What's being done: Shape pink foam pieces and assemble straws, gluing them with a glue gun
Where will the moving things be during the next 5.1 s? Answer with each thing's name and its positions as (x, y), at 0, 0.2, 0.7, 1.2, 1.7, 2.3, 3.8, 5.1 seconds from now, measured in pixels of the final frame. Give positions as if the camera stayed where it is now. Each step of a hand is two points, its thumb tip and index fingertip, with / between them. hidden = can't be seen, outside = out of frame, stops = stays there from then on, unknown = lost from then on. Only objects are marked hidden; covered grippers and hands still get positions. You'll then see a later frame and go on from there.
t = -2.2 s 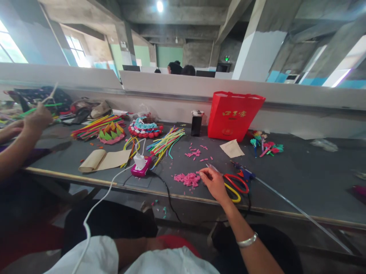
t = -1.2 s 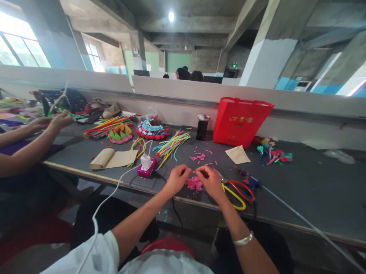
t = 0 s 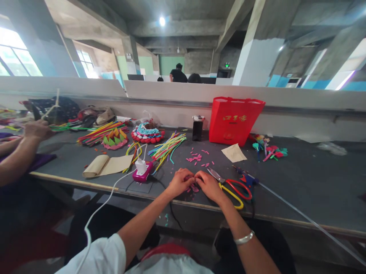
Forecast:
small pink foam piece: (194, 177) (196, 175) (193, 176) (206, 165) stops
small pink foam piece: hidden hidden hidden hidden hidden (195, 175) (186, 200) (184, 188)
left hand: (195, 179)/(194, 179) (188, 174)/(189, 178) (194, 179)/(192, 182) (189, 171)/(187, 176) (188, 169)/(185, 179) (189, 196)/(189, 195) (179, 184)/(178, 188) (184, 188)/(184, 192)
right hand: (198, 179)/(195, 180) (199, 177)/(196, 174) (197, 180)/(193, 176) (207, 170)/(205, 164) (195, 180)/(192, 181) (196, 176)/(195, 176) (188, 200)/(186, 202) (186, 190)/(186, 194)

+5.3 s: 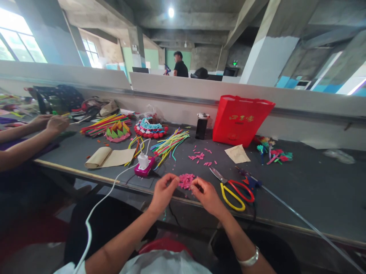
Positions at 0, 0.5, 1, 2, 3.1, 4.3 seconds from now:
small pink foam piece: (190, 186) (192, 184) (187, 194) (188, 191) (198, 180) (195, 179)
left hand: (179, 179)/(178, 183) (190, 189)/(188, 192) (188, 195)/(181, 204) (190, 193)/(185, 203) (196, 178)/(197, 180) (194, 177)/(192, 183)
right hand: (192, 186)/(192, 190) (194, 184)/(193, 187) (190, 197)/(189, 200) (191, 196)/(189, 196) (202, 182)/(201, 184) (196, 179)/(197, 182)

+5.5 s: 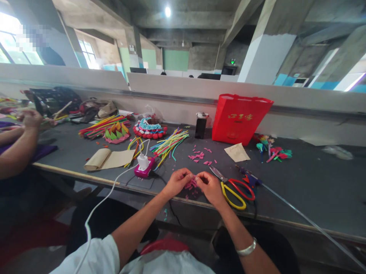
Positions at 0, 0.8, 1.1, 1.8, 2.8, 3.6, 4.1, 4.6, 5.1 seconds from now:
small pink foam piece: (194, 177) (196, 179) (195, 186) (191, 176) hidden hidden hidden hidden hidden
small pink foam piece: hidden hidden hidden hidden (195, 158) (198, 154) (201, 156) (197, 163) (195, 166)
left hand: (193, 175)/(190, 180) (197, 179)/(193, 185) (189, 172)/(187, 180) (192, 173)/(188, 180) (183, 163)/(180, 169) (194, 156)/(197, 157) (199, 159)/(202, 160) (185, 167)/(186, 171) (185, 188)/(183, 187)
right hand: (196, 178)/(196, 181) (196, 181)/(196, 185) (196, 189)/(196, 194) (194, 179)/(193, 178) (196, 158)/(196, 156) (203, 158)/(200, 155) (202, 158)/(201, 160) (201, 162)/(202, 165) (198, 165)/(199, 169)

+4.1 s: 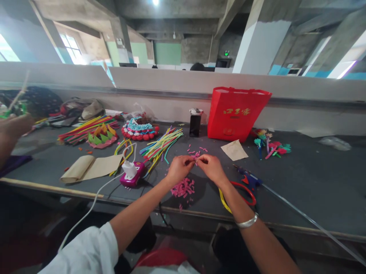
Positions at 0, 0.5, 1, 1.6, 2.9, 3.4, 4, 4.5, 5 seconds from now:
small pink foam piece: (195, 160) (191, 168) (188, 173) (183, 177) hidden hidden hidden hidden hidden
small pink foam piece: hidden hidden hidden hidden (191, 182) (189, 183) (187, 185) stops
left hand: (193, 163)/(196, 164) (177, 175)/(178, 178) (176, 204)/(175, 200) (182, 179)/(180, 185) (181, 183)/(184, 182) (186, 182)/(187, 185) (182, 187)/(179, 192) (187, 190)/(183, 196) (176, 185)/(174, 193)
right hand: (197, 161)/(196, 164) (195, 167)/(196, 170) (191, 172)/(193, 176) (185, 177)/(186, 179) (196, 181)/(192, 182) (193, 181)/(191, 182) (200, 189)/(202, 194) (189, 191)/(190, 195) (200, 181)/(199, 182)

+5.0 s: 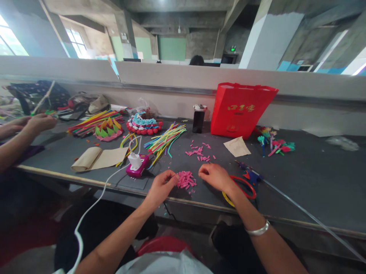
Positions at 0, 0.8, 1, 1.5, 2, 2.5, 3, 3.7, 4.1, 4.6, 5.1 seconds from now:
small pink foam piece: (191, 178) (194, 179) (195, 178) (196, 179) (193, 181) (189, 181) (203, 161) hidden hidden hidden hidden
left hand: (179, 176)/(177, 183) (189, 179)/(188, 186) (188, 179)/(186, 186) (184, 181)/(182, 189) (185, 181)/(183, 187) (188, 181)/(187, 188) (181, 175)/(180, 180) (184, 165)/(185, 167) (188, 169)/(189, 169) (187, 170)/(187, 174) (183, 165)/(183, 169)
right hand: (201, 173)/(201, 175) (199, 181)/(198, 183) (198, 180)/(197, 181) (200, 180)/(200, 183) (196, 187)/(197, 189) (191, 186)/(189, 186) (205, 165)/(202, 163) (194, 176)/(193, 177) (194, 172)/(193, 174) (191, 173)/(190, 173) (197, 170)/(199, 174)

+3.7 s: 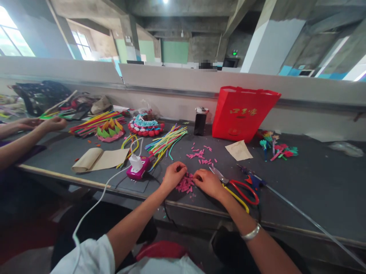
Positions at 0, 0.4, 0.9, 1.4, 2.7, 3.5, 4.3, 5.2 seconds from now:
left hand: (185, 168)/(186, 170) (189, 172)/(190, 172) (188, 173)/(188, 177) (184, 168)/(184, 172) (185, 166)/(183, 171) (190, 170)/(188, 172) (192, 173)/(190, 178) (194, 175)/(190, 178)
right hand: (195, 179)/(194, 181) (195, 175)/(194, 177) (192, 176)/(191, 176) (198, 173)/(200, 177) (204, 164)/(200, 162) (194, 173)/(193, 175) (195, 175)/(194, 178) (198, 176)/(198, 178)

